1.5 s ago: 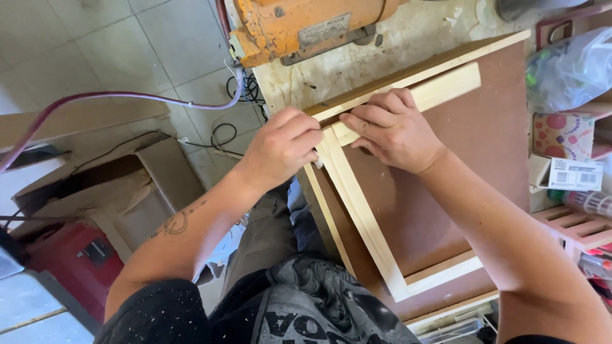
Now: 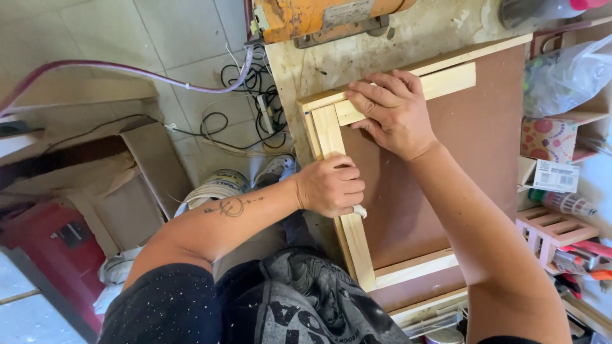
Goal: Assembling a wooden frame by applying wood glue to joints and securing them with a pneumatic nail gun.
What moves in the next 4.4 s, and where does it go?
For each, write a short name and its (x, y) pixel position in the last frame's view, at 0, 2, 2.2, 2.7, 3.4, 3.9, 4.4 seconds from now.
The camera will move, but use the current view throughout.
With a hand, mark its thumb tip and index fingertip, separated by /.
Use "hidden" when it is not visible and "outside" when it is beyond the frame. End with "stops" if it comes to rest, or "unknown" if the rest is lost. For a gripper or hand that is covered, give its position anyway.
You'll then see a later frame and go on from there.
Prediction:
U-shaped pine frame: (344, 196) (344, 208) (339, 202) (342, 190) (344, 189) (339, 185) (346, 199)
left hand: (362, 207)/(354, 195) (370, 198)/(353, 193) (368, 198)/(355, 196) (345, 274)/(378, 273) (350, 269)/(375, 272) (357, 274)/(371, 268) (351, 281)/(379, 274)
right hand: (346, 129)/(345, 95) (457, 238)/(474, 227) (403, 290)/(419, 274) (374, 275)/(381, 263) (381, 289)/(383, 262) (379, 290)/(382, 262) (378, 295)/(394, 270)

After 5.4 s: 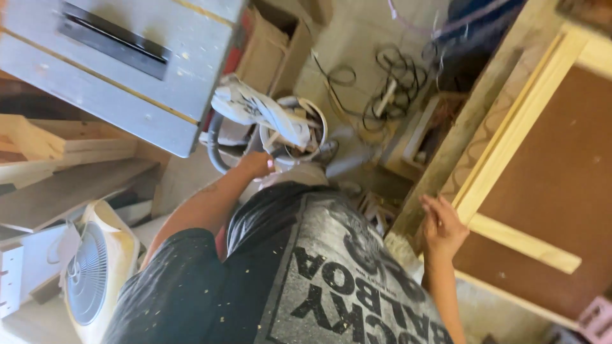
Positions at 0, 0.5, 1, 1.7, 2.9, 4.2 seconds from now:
left hand: (277, 167)/(273, 164) (261, 134)/(259, 133) (283, 138)/(281, 136) outside unknown
right hand: (425, 202)/(424, 200) (418, 205)/(417, 202) (428, 207)/(437, 206) (482, 58)/(476, 60) (532, 124)/(586, 131) (592, 279)/outside

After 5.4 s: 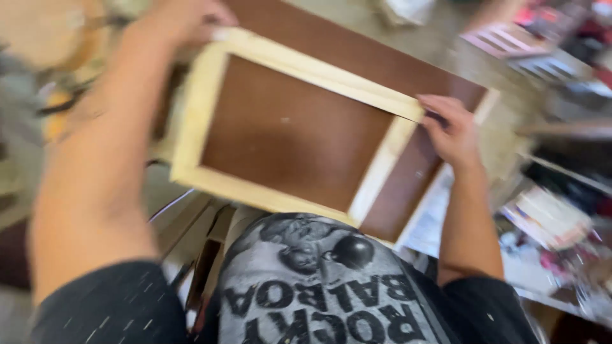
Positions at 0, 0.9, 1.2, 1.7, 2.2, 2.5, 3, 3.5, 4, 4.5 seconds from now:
left hand: (224, 33)/(235, 26) (217, 36)/(223, 19) (210, 35)/(225, 18) (207, 33)/(225, 19) (206, 33)/(225, 18) (208, 32)/(226, 18) (191, 34)/(229, 26) (206, 43)/(230, 26) (196, 40)/(223, 28) (227, 45)/(260, 17)
right hand: (423, 117)/(423, 102) (394, 125)/(426, 97) (406, 126)/(422, 97) (411, 127)/(419, 99) (413, 124)/(419, 100) (413, 123)/(420, 99) (406, 125)/(421, 99) (405, 122)/(421, 98) (402, 125)/(416, 100) (401, 130)/(414, 96)

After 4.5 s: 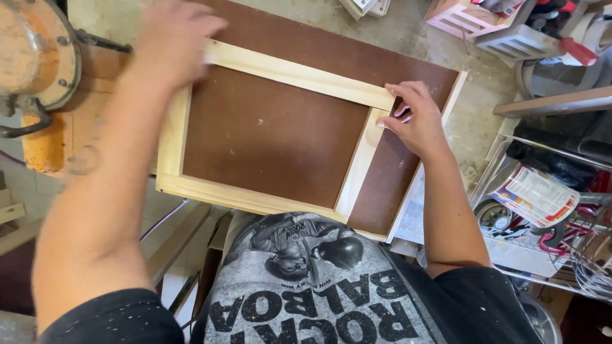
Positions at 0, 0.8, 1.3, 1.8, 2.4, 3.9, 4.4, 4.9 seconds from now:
long pine strip: (287, 72) (285, 74) (285, 76) (289, 79) (301, 82) (297, 80) (296, 78) (302, 79)
left hand: (197, 58)/(226, 28) (307, 94)/(341, 87) (302, 94)/(340, 88) (318, 96)/(345, 85) (187, 66)/(210, 45) (202, 75)/(214, 48) (336, 113)/(364, 86) (347, 103)/(367, 94)
right hand: (378, 123)/(386, 88) (376, 125)/(387, 95) (372, 125)/(386, 98) (367, 129)/(386, 95) (366, 130)/(386, 97) (364, 130)/(392, 91) (361, 148)/(380, 126) (356, 151)/(369, 134)

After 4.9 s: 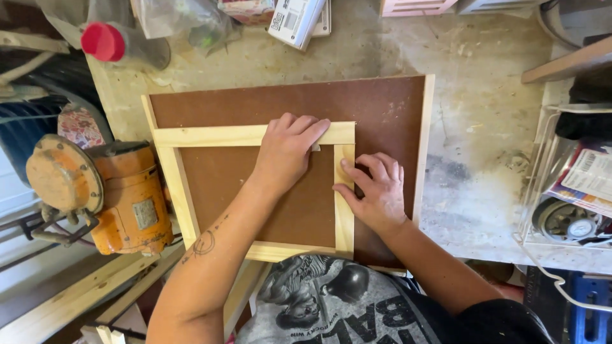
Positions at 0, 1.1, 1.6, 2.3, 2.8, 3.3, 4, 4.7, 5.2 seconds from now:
U-shaped pine frame: (273, 251) (273, 251) (273, 251) (284, 236) (281, 235) (277, 236) (273, 237) (257, 250) (285, 231)
long pine strip: (254, 136) (251, 139) (253, 134) (251, 131) (247, 129) (247, 132) (247, 134) (231, 148) (298, 128)
left hand: (311, 140)/(327, 125) (217, 176)/(216, 157) (163, 235)/(155, 227) (191, 144)/(173, 136) (193, 139)/(178, 135) (187, 144)/(161, 121) (183, 155)/(164, 132) (159, 166)/(139, 148) unknown
right hand: (337, 184)/(342, 165) (330, 171)/(339, 124) (332, 173)/(337, 126) (347, 159)/(345, 117) (335, 164)/(339, 121) (339, 162)/(345, 115) (345, 153)/(349, 117) (342, 149)/(345, 135) (400, 175)/(403, 151)

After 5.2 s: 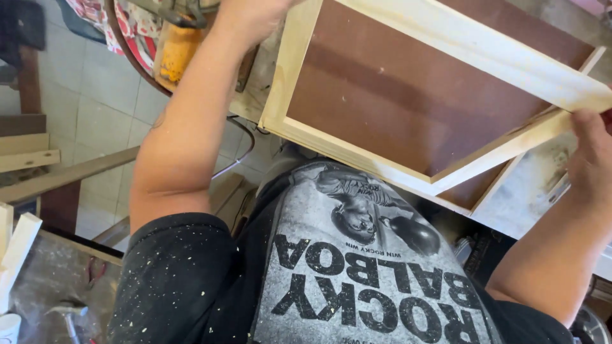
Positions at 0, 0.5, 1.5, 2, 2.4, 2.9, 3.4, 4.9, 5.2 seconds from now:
U-shaped pine frame: (349, 155) (353, 157) (309, 183) (286, 180) (288, 177) (276, 177) (265, 174) (278, 156) (267, 172)
long pine strip: (469, 43) (412, 119) (369, 203) (376, 217) (370, 212) (354, 221) (347, 228) (373, 207) (343, 214)
right hand: (582, 111)/(598, 91) (578, 211)/outside unknown

